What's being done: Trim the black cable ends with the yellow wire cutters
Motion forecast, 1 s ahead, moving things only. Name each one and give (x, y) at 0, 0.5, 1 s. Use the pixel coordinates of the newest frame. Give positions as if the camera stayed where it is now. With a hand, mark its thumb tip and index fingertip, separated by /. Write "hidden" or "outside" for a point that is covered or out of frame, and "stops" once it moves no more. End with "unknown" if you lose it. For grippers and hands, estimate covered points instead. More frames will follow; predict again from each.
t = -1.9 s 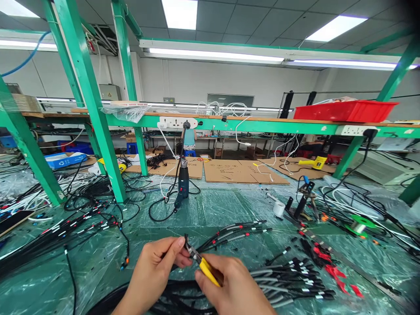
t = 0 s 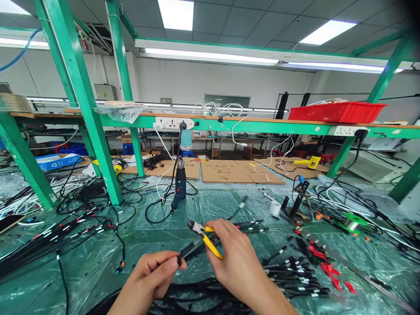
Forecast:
yellow wire cutters: (207, 237) (196, 261) (196, 261)
black branched cable: (188, 250) (176, 243) (177, 246)
left hand: (180, 258)/(186, 272) (168, 240)/(169, 261) (172, 241)/(174, 267)
right hand: (214, 247)/(203, 232) (205, 272)/(193, 247) (205, 273)/(194, 256)

